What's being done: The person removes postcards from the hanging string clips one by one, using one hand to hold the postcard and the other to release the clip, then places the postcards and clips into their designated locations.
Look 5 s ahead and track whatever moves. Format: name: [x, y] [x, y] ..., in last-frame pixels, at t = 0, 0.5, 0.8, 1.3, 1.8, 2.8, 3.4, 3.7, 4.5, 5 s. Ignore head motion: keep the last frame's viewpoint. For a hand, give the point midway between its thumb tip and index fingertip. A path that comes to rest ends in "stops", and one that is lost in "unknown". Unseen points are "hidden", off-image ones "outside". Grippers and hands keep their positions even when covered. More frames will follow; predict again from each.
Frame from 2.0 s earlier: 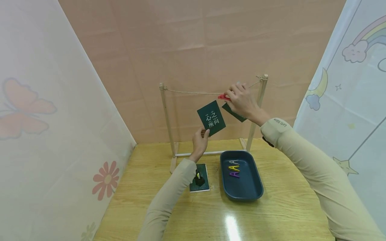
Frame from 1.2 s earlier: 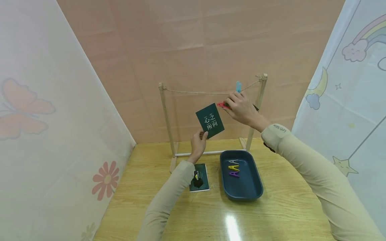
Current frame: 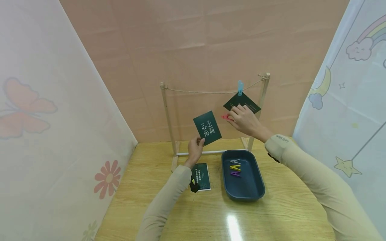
green postcard with four large characters: [207, 128] [206, 135] [205, 136] [203, 140] [203, 144] [201, 155] [200, 160] [199, 163] [198, 173] [199, 176]
red clothespin: [227, 117] [227, 125] [227, 128] [226, 134] [228, 138] [227, 153] [229, 158] [230, 162] [234, 172] [233, 175]
left hand: [207, 140] [205, 146] [203, 148] [202, 151] [200, 156] [198, 166] [196, 171] [196, 173] [193, 184] [193, 187]
right hand: [232, 118] [232, 126] [231, 129] [231, 136] [232, 140] [231, 154] [233, 161] [235, 164] [240, 174] [239, 179]

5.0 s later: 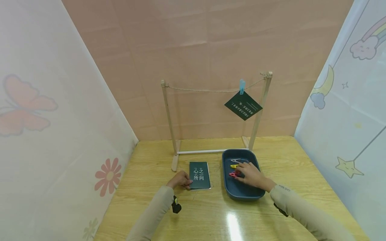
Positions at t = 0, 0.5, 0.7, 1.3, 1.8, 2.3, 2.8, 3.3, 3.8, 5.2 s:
left hand: [193, 186] [193, 186] [193, 186] [194, 186] [194, 184] [194, 183] [197, 175] [203, 168] [210, 162] [220, 150]
right hand: [239, 179] [242, 182] [242, 183] [241, 183] [240, 182] [241, 181] [241, 178] [242, 168] [243, 152] [245, 105]

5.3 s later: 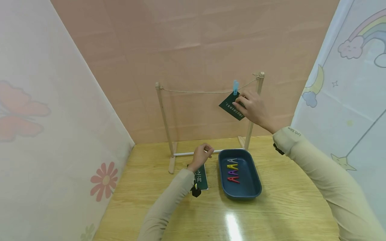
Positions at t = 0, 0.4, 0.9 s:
right hand: [239, 103] [237, 94] [234, 83]

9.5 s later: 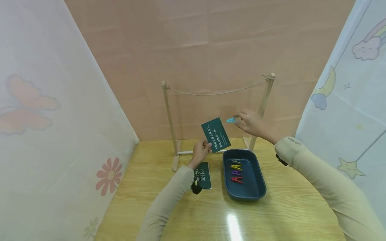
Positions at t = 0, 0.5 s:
green postcard with lines of small text: [216, 135] [211, 141]
light blue clothespin: [232, 120] [231, 132]
left hand: [214, 146] [208, 152]
right hand: [238, 121] [239, 134]

